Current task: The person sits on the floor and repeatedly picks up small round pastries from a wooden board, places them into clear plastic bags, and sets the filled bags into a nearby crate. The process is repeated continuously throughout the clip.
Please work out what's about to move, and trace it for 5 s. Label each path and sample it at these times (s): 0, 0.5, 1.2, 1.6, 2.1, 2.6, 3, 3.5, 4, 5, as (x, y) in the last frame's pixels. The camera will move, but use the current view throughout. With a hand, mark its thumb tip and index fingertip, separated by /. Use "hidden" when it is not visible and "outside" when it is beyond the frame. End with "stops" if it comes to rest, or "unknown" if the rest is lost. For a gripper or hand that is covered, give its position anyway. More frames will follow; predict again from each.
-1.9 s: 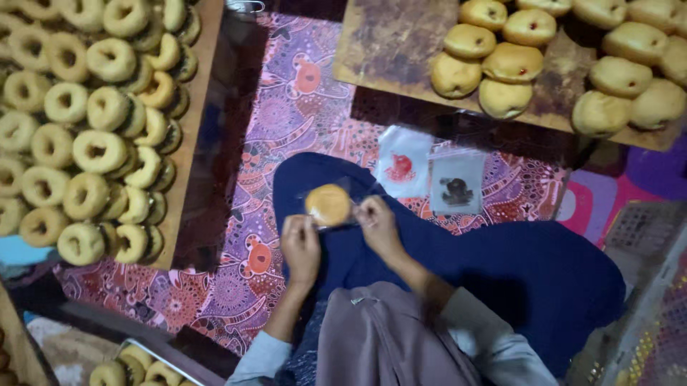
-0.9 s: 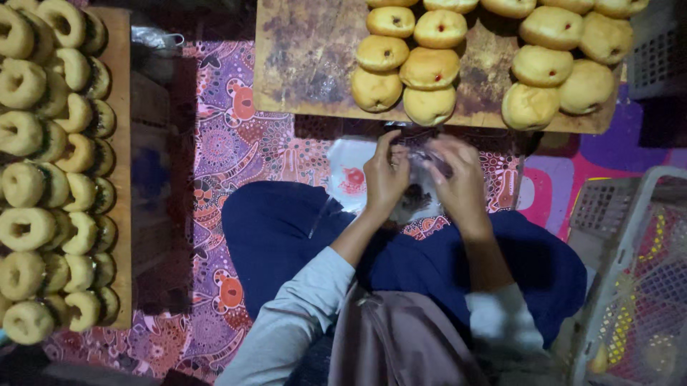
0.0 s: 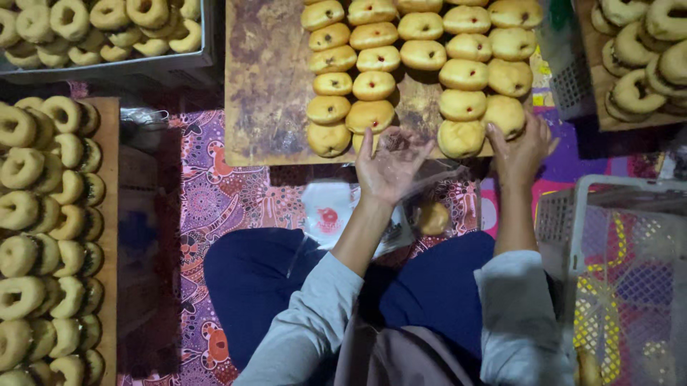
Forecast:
round golden bun: (503, 116) (418, 177) (227, 327) (250, 330) (244, 328) (223, 313) (224, 279) (295, 219) (267, 237) (188, 290)
clear printed plastic bag: (413, 161) (413, 173) (220, 326) (240, 332) (235, 334) (216, 310) (219, 282) (294, 229) (265, 245) (184, 292)
left hand: (367, 128)/(392, 133) (372, 158)/(411, 138) (204, 309)/(214, 300) (235, 309)/(237, 301) (231, 312)/(236, 304) (210, 339)/(215, 330) (216, 306)/(213, 294) (197, 301)/(195, 298) (247, 265)/(251, 260) (166, 307)/(181, 305)
right hand: (489, 126)/(525, 109) (405, 197)/(447, 167) (219, 338)/(219, 333) (221, 325)/(200, 314) (241, 323)/(227, 309) (261, 332)/(254, 293) (250, 303)/(249, 280) (293, 252)/(297, 254) (306, 198)/(322, 185) (219, 275)/(219, 277)

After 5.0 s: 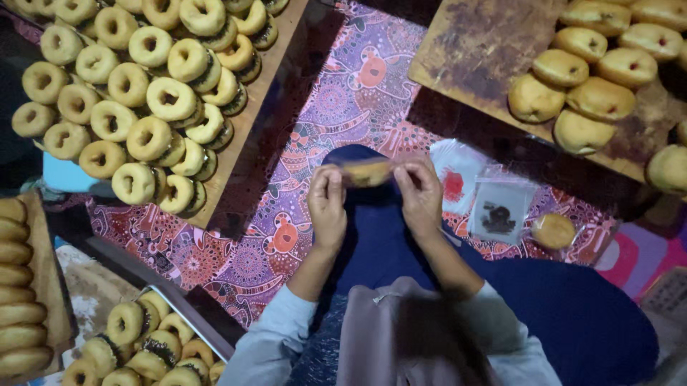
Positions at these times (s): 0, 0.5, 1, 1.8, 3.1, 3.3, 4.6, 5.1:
round golden bun: (368, 173) (450, 212) (533, 231) (545, 238) stops
round golden bun: hidden outside outside outside outside outside (363, 205) (335, 168)
clear printed plastic bag: (368, 173) (450, 212) (533, 231) (545, 238) stops
clear printed plastic bag: (499, 211) (499, 211) (507, 205) outside outside outside (361, 208) (342, 169)
left hand: (335, 177)/(344, 183) (451, 213)/(445, 212) (492, 203)/(497, 196) outside outside outside (332, 172)/(334, 163) (309, 185)/(315, 195)
right hand: (398, 174)/(395, 176) (478, 200)/(478, 194) (565, 198)/(601, 189) outside outside outside (375, 201)/(372, 184) (375, 180)/(378, 184)

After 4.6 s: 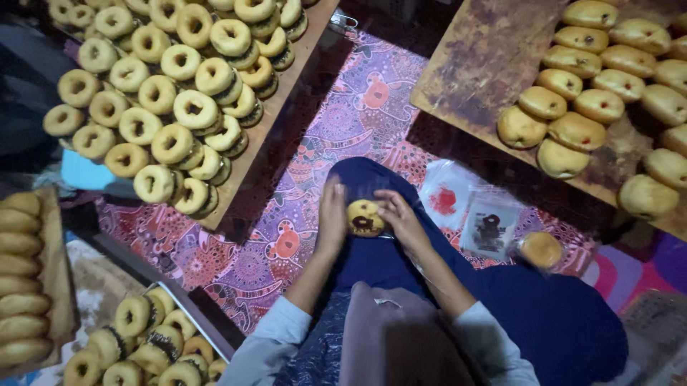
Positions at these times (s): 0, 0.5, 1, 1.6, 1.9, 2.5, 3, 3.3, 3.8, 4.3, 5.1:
round golden bun: (540, 250) (540, 250) (528, 251) (513, 253) (505, 253) hidden hidden hidden hidden hidden hidden
round golden bun: (365, 218) (341, 182) (546, 242) (519, 244) (487, 244) outside outside outside outside hidden hidden
clear printed plastic bag: (540, 250) (540, 250) (527, 252) (512, 254) (504, 255) hidden hidden hidden hidden hidden hidden
clear printed plastic bag: (365, 218) (348, 180) (564, 247) (540, 251) (508, 251) outside outside outside outside hidden hidden
clear printed plastic bag: (491, 223) (491, 223) (491, 223) (491, 223) (491, 223) (491, 223) (491, 223) (491, 223) (487, 233) (499, 237) (550, 261)
left hand: (339, 184)/(341, 176) (317, 194)/(322, 204) (535, 225)/(526, 211) (537, 239)/(538, 248) (500, 241)/(514, 239) outside outside outside (478, 212)/(479, 210) (490, 222)/(492, 219) (560, 253)/(572, 215)
right hand: (377, 213)/(374, 198) (379, 191)/(381, 195) (555, 239)/(567, 234) (578, 264)/(579, 253) (570, 269)/(564, 263) outside outside outside outside outside (570, 259)/(573, 251)

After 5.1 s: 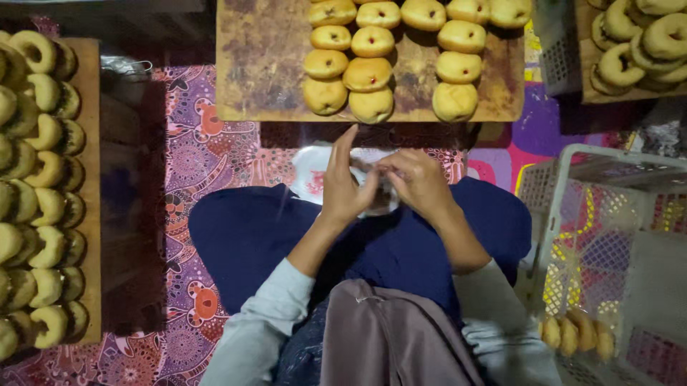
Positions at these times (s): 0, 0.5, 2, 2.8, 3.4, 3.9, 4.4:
round golden bun: (509, 12) (509, 12) (249, 144) (192, 269) (209, 249) (207, 255) (468, 228)
clear printed plastic bag: (371, 179) (414, 103) (215, 148) (157, 283) (186, 253) (191, 254) (472, 228)
clear printed plastic bag: hidden hidden hidden (343, 191) (343, 191) (343, 191) (367, 184)
left hand: (370, 169)/(354, 130) (406, 124)/(382, 87) (304, 194)/(295, 170) (197, 253)/(198, 243) (182, 240)/(204, 229) (188, 260)/(199, 273) (359, 182)/(351, 172)
right hand: (389, 168)/(387, 160) (407, 141)/(412, 108) (291, 155)/(275, 117) (209, 219)/(190, 209) (238, 218)/(229, 219) (230, 225)/(242, 231) (464, 225)/(467, 214)

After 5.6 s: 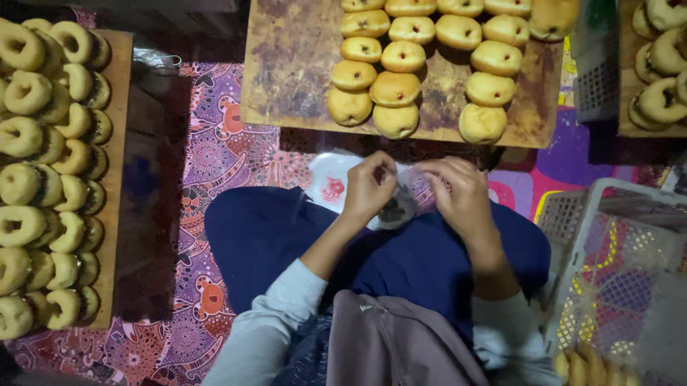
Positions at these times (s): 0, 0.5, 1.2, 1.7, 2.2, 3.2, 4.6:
round golden bun: (553, 17) (553, 17) (517, 57) (460, 41) (297, 183) (260, 245) (434, 200)
clear printed plastic bag: (399, 193) (454, 113) (448, 17) (459, 37) (302, 181) (264, 243) (434, 200)
clear printed plastic bag: hidden hidden hidden hidden hidden (339, 217) (374, 195)
left hand: (396, 174)/(394, 171) (449, 87)/(440, 72) outside (473, 100)/(463, 72) (267, 186)/(273, 176) (203, 243)/(183, 236) (378, 185)/(362, 157)
right hand: (425, 179)/(420, 170) (446, 130)/(452, 107) (517, 67)/(555, 38) (467, 80)/(496, 42) (313, 189)/(314, 174) (267, 237)/(264, 224) (385, 179)/(386, 169)

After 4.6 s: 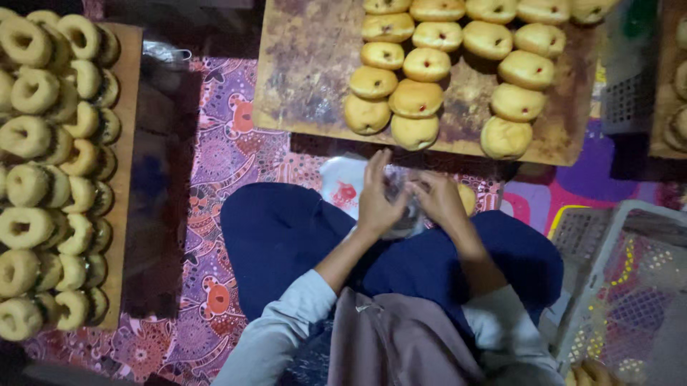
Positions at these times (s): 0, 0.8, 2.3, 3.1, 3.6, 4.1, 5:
round golden bun: (591, 9) (591, 9) (302, 188) (256, 264) (287, 253) (284, 257) (339, 231)
clear printed plastic bag: (400, 200) (509, 70) (280, 206) (232, 269) (268, 257) (269, 256) (331, 234)
left hand: (405, 190)/(389, 160) (463, 46)/(455, 39) (305, 232)/(305, 225) (217, 265)/(223, 254) (243, 245)/(256, 238) (246, 252)/(256, 249) (316, 252)/(314, 253)
right hand: (409, 183)/(411, 172) (587, 45)/(569, 61) (323, 214)/(314, 192) (298, 217)/(293, 202) (289, 230)/(276, 232) (286, 223)/(288, 240) (354, 215)/(354, 211)

